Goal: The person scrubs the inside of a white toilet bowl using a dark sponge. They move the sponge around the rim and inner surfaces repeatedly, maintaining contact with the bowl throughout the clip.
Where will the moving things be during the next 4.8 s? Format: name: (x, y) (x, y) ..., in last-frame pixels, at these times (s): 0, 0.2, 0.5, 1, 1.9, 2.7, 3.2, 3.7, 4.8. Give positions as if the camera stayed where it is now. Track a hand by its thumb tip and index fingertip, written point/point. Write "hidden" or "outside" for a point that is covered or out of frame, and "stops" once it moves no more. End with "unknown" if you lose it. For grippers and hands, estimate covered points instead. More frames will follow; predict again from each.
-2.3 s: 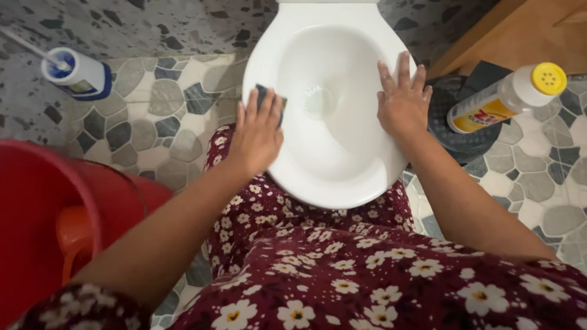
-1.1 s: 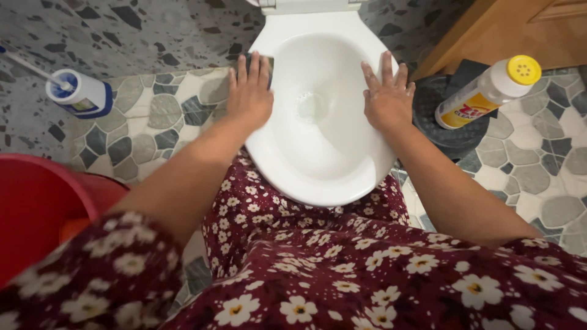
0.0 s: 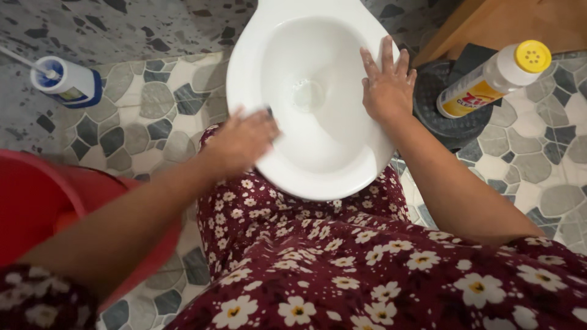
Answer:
dark sponge: (262, 121) (253, 67) (255, 54) (250, 65) (277, 32) (324, 164) (297, 143) (271, 123) (257, 107)
left hand: (275, 144)/(283, 128) (268, 90)/(274, 70) (271, 80)/(265, 47) (268, 92)/(259, 57) (282, 64)/(288, 23) (346, 177)/(344, 157) (310, 154)/(303, 157) (304, 149)/(289, 140) (282, 131)/(272, 102)

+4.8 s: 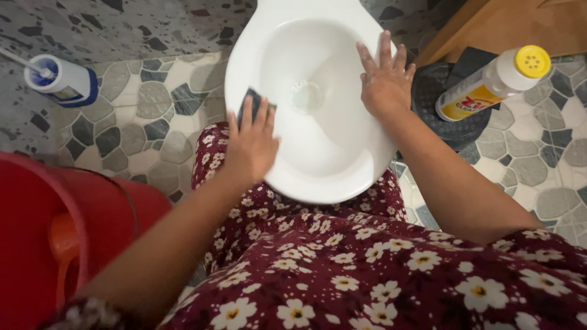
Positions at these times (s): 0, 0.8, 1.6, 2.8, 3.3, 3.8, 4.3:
dark sponge: (255, 108) (248, 82) (248, 55) (255, 107) (259, 46) (256, 90) (250, 90)
left hand: (280, 133)/(270, 103) (275, 107)/(264, 79) (264, 80)/(261, 42) (270, 130)/(261, 98) (259, 75)/(266, 42) (263, 113)/(265, 85) (267, 113)/(255, 80)

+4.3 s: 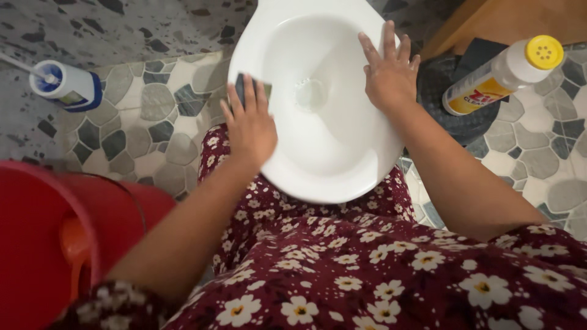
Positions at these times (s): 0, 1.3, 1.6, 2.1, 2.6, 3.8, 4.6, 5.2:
dark sponge: (252, 91) (241, 64) (243, 37) (256, 140) (259, 21) (251, 46) (249, 118) (251, 25)
left hand: (270, 114)/(257, 81) (261, 85)/(241, 53) (263, 53)/(245, 20) (281, 157)/(260, 126) (276, 40)/(267, 1) (265, 64)/(265, 30) (276, 133)/(261, 102) (267, 42)/(254, 5)

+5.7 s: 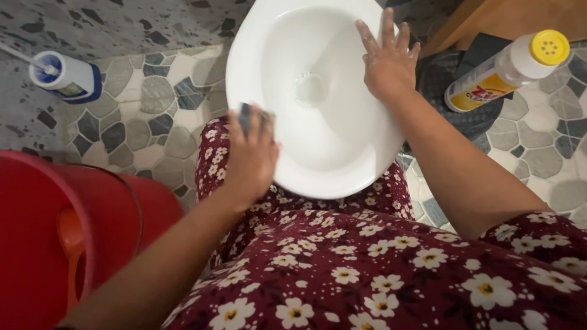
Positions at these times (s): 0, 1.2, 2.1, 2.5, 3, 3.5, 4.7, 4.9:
dark sponge: (255, 122) (282, 145) (268, 112) (272, 125) (260, 65) (261, 73) (362, 65) (363, 82)
left hand: (277, 139)/(268, 112) (288, 149)/(286, 119) (249, 79)/(232, 58) stops
right hand: (368, 59)/(359, 23) (338, 107)/(333, 89) (271, 128)/(263, 99) (280, 134)/(268, 121) (253, 93)/(257, 60) (257, 99)/(259, 70) (369, 91)/(360, 71) (360, 106)/(354, 85)

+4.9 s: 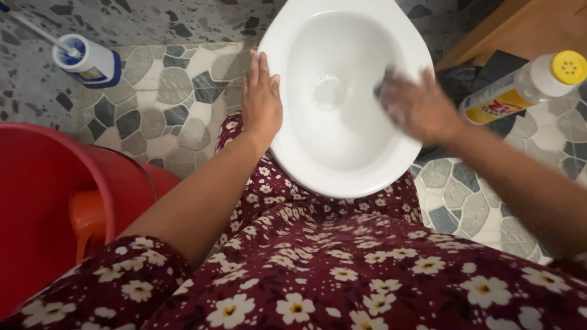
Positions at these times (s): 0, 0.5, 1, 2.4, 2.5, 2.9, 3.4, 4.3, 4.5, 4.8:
dark sponge: (387, 89) (306, 160) (338, 176) (341, 183) (322, 176) (366, 183) (291, 142) (345, 182) (358, 182) (291, 142)
right hand: (383, 111)/(378, 91) (299, 170)/(303, 139) (336, 193)/(324, 155) (335, 207)/(335, 166) (314, 201)/(319, 162) (363, 208)/(343, 165) (278, 149)/(294, 120) (338, 202)/(333, 161) (351, 205)/(341, 161) (280, 151)/(295, 120)

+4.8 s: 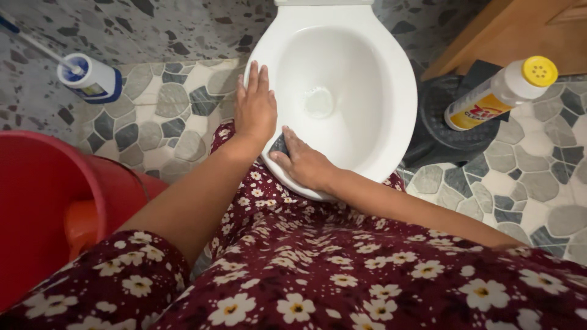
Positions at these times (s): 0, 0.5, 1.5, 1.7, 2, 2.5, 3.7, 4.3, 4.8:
dark sponge: (281, 147) (322, 182) (294, 170) (361, 175) (379, 77) (386, 138) (373, 39) (394, 76) (395, 92)
right hand: (270, 155)/(285, 127) (318, 207)/(311, 162) (284, 189)/(293, 149) (357, 197)/(345, 163) (370, 92)/(367, 64) (367, 150)/(389, 119) (362, 48)/(386, 14) (378, 83)/(411, 54) (383, 99)/(413, 73)

